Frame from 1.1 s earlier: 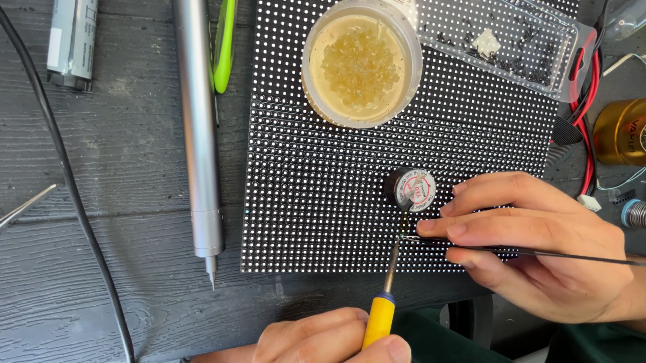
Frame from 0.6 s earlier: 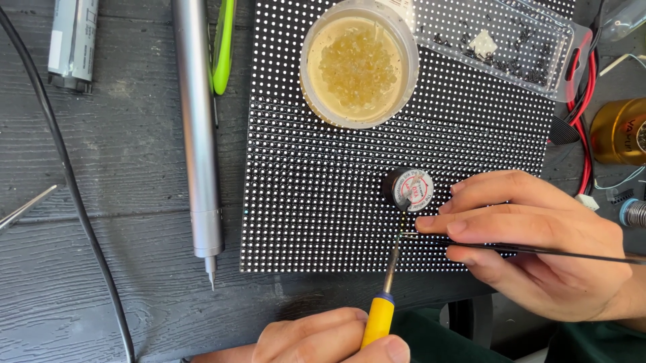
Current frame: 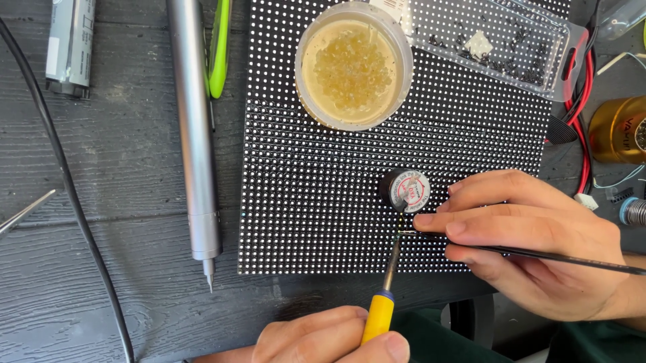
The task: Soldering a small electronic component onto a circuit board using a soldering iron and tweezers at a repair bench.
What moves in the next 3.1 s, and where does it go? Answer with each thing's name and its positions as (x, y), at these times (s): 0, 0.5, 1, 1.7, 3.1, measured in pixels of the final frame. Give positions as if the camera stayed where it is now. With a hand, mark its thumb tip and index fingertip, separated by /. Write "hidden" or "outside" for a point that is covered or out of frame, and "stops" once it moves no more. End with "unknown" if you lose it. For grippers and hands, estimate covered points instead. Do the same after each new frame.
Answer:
yellow-handled soldering iron: (380, 317) (374, 325) (368, 328) (376, 350) hidden
black tweezers: (525, 252) (532, 252) (534, 255) (586, 263) hidden
left hand: (383, 337)/(398, 330) (376, 338)/(390, 350) (367, 352)/(388, 357) outside unknown
right hand: (459, 252)/(448, 226) (461, 247)/(453, 224) (463, 252)/(460, 230) (494, 270)/(499, 237) unknown

